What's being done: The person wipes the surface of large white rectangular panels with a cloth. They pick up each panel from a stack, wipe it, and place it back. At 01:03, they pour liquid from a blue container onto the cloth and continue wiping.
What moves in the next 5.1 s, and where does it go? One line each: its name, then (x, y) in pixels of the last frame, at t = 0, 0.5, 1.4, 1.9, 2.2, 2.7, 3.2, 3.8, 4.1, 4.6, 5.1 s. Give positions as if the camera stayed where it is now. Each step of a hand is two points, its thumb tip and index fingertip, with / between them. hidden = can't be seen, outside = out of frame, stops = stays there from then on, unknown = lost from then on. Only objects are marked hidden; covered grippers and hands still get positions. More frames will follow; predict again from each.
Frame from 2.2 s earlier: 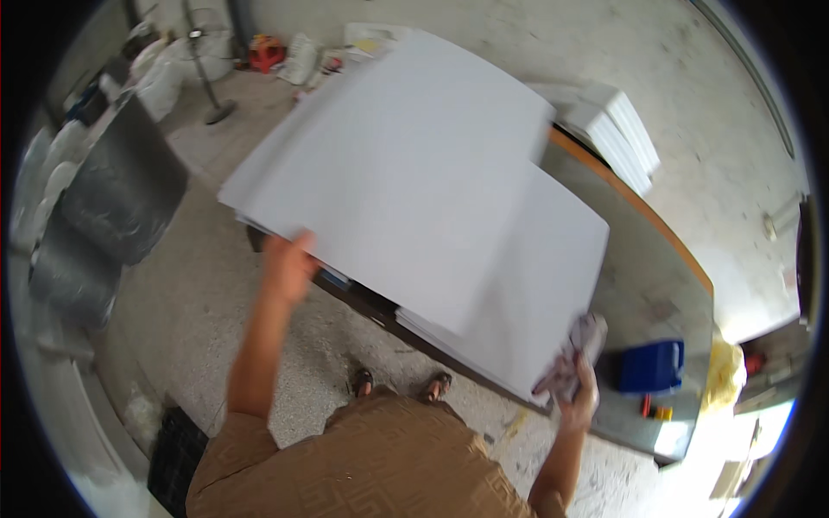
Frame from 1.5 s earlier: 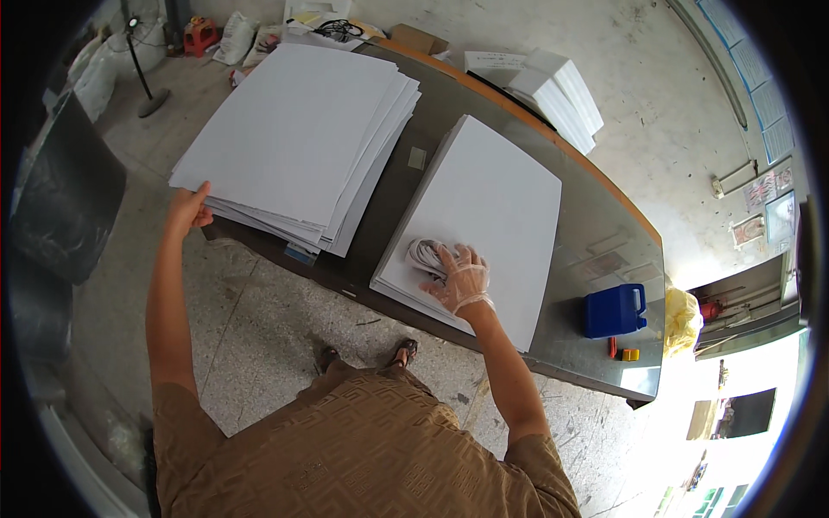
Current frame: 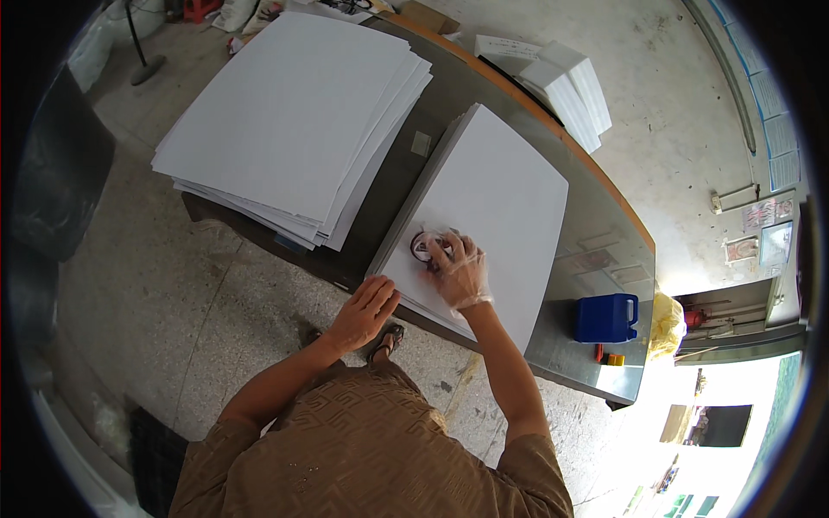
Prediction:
crumpled grey-white cloth: (434, 249) (398, 262) (479, 116) (428, 292) (500, 137) (460, 312) (525, 160) (489, 348) (522, 255) (544, 166) (503, 357)
left hand: (386, 313)/(394, 294) (388, 314)/(391, 297) (385, 321)/(384, 315) (380, 310)/(386, 301) (381, 320)/(381, 311) (384, 313)/(381, 304) (375, 317)/(377, 308) (380, 308)/(374, 299) (378, 310)/(374, 302) (369, 308)/(369, 298) (380, 300)/(380, 286)
right hand: (428, 268)/(431, 235) (393, 281)/(393, 254) (472, 124)/(478, 115) (428, 300)/(429, 274) (489, 143)/(495, 134) (456, 318)/(462, 289) (517, 168)/(523, 160) (481, 360)/(491, 338) (516, 262)/(525, 246) (539, 169)/(545, 162) (499, 356)/(505, 343)

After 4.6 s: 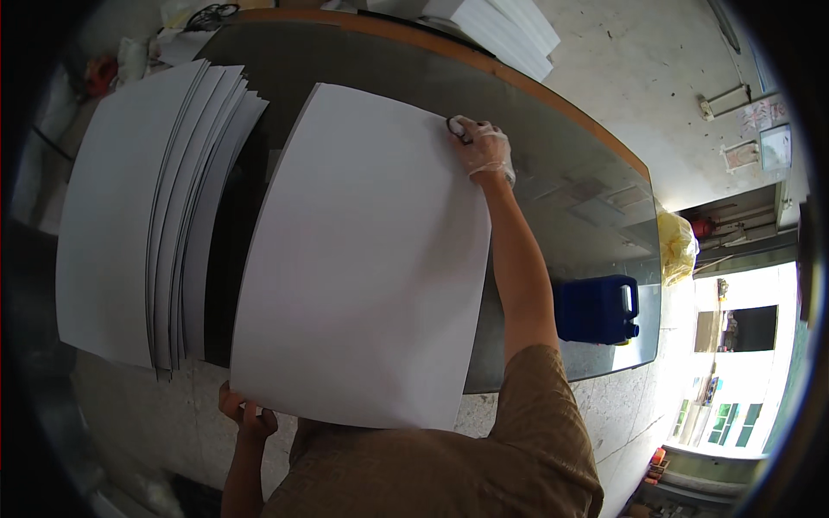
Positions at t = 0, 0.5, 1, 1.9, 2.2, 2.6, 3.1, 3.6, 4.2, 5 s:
crumpled grey-white cloth: (461, 128) (438, 421) (483, 394) (388, 346) (440, 212) (413, 254) (418, 316) (419, 220) (434, 233) (311, 319)
large white rectangular panel: (367, 253) (367, 253) (378, 252) (333, 266) (341, 273) (334, 269) (338, 268) (339, 268) (339, 270) (330, 278)
left hand: (263, 402)/(255, 397) (267, 395)/(257, 384) (256, 377)/(239, 354) (244, 392)/(248, 380) (252, 400)/(257, 388) stops
right hand: (453, 136)/(462, 120) (432, 422)/(439, 403) (504, 388)/(490, 377) (403, 365)/(403, 336) (436, 231)/(439, 210) (418, 271)/(417, 252) (400, 318)/(407, 289) (412, 237)/(423, 209) (424, 250)/(436, 234) (345, 309)/(346, 275)

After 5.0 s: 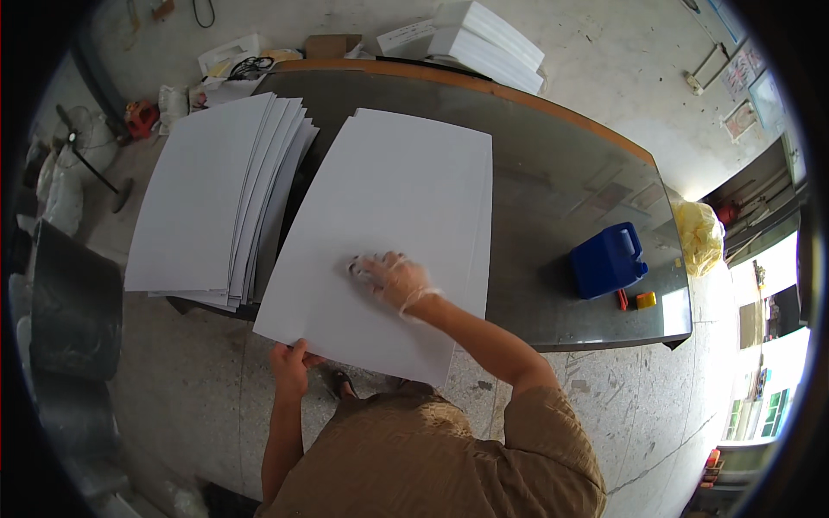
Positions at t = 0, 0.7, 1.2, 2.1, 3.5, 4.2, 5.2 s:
crumpled grey-white cloth: (364, 269) (478, 223) (387, 279) (319, 299) (330, 315) (395, 181) (427, 168)
large white rectangular panel: (380, 240) (208, 165) (214, 198) (204, 194) stops
left hand: (303, 337)/(307, 329) (148, 311)/(148, 300) (160, 288)/(164, 284) (335, 352)/(336, 339) (346, 350)/(344, 348) (343, 349)/(342, 351) (335, 349)/(336, 348)
right hand: (391, 259)/(392, 234) (527, 215)/(474, 198) (382, 299)/(381, 253) (336, 310)/(322, 283) (343, 332)/(331, 304) (402, 195)/(405, 176) (428, 186)/(436, 166)

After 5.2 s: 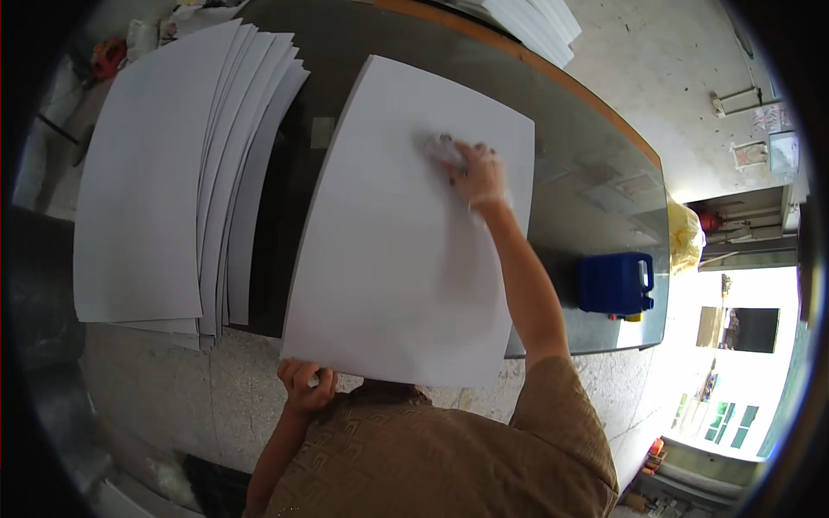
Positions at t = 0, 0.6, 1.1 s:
crumpled grey-white cloth: (444, 150) (460, 188) (475, 269)
right hand: (444, 173)/(455, 149) (468, 207)/(471, 179) (476, 281)/(484, 257)

